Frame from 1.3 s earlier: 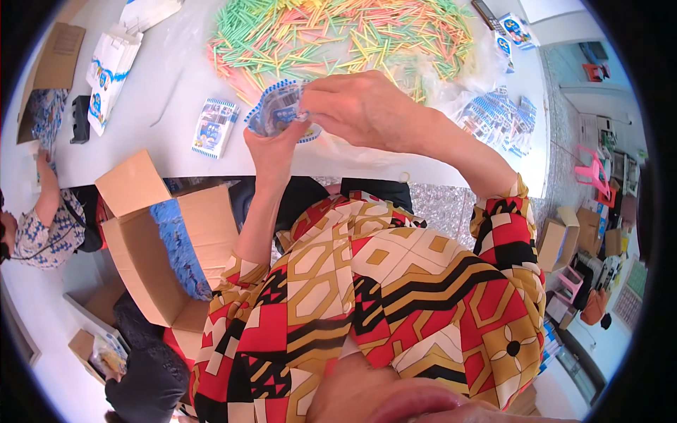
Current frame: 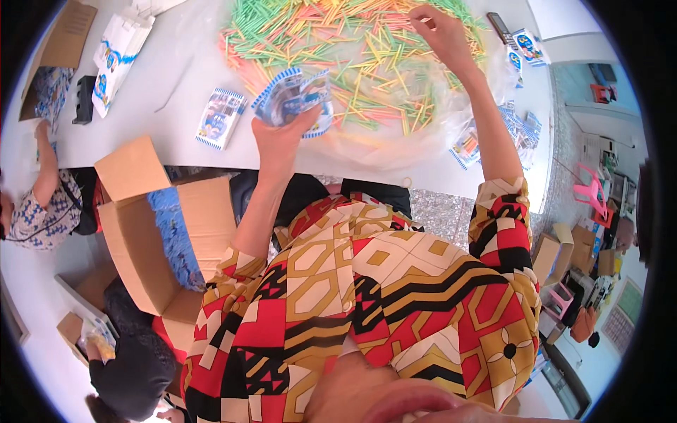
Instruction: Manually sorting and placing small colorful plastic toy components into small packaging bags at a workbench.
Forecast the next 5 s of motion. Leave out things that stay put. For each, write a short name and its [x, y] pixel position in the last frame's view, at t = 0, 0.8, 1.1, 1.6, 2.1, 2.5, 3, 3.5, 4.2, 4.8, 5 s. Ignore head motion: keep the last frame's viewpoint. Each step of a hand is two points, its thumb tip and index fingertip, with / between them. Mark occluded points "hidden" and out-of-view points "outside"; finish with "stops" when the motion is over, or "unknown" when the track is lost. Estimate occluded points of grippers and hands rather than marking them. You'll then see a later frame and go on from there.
stack of blue and white packaging bags: [286, 103] [287, 103] [288, 104] [293, 101] [307, 98] [305, 99] [314, 106] [310, 103] [324, 104] [325, 110] [312, 111]
blue and white packaging bag: [308, 105] [313, 106] [317, 109] [325, 108] [337, 106] [330, 112] [340, 115] [356, 103] [463, 138] stops
small bunch of colorful plastic sticks: hidden hidden [414, 17] [393, 45] [362, 65] [343, 92] [346, 98] hidden hidden hidden hidden
left hand: [318, 108]/[302, 86] [318, 112]/[301, 86] [320, 114]/[304, 88] [324, 110]/[309, 86] [335, 108]/[324, 86] [338, 115]/[327, 92] [341, 122]/[333, 96] [343, 116]/[338, 91] [330, 102]/[329, 91] [344, 114]/[339, 101] [332, 114]/[328, 99]
right hand: [413, 22]/[411, 18] [395, 25]/[385, 15] [408, 20]/[407, 17] [386, 48]/[385, 44] [384, 68]/[381, 58] [369, 97]/[363, 92] [358, 79]/[343, 66] [376, 89]/[368, 80] [484, 148]/[483, 140] [376, 104]/[376, 96] [348, 99]/[352, 97]

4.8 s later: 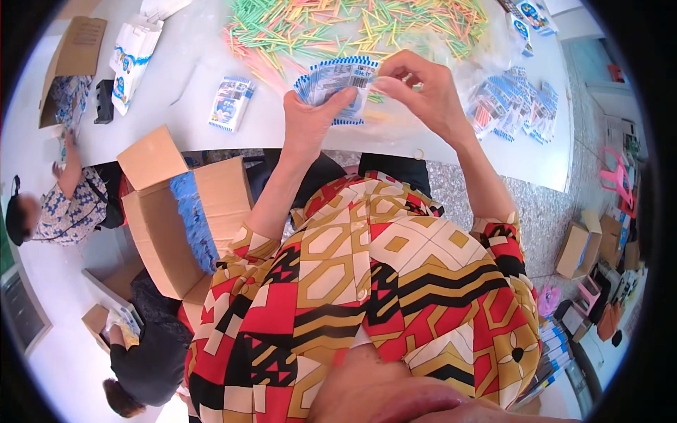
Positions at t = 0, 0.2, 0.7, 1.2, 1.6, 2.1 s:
stack of blue and white packaging bags: [332, 88] [319, 90] [308, 92] [312, 95] [300, 89] [302, 93]
left hand: [352, 91]/[347, 78] [339, 92]/[336, 77] [327, 93]/[326, 79] [335, 101]/[332, 85] [327, 97]/[320, 80] [331, 102]/[322, 81]
right hand: [386, 79]/[386, 70] [355, 75]/[361, 73] [350, 71]/[349, 66] [353, 79]/[346, 69] [351, 77]/[335, 54] [351, 77]/[348, 56]

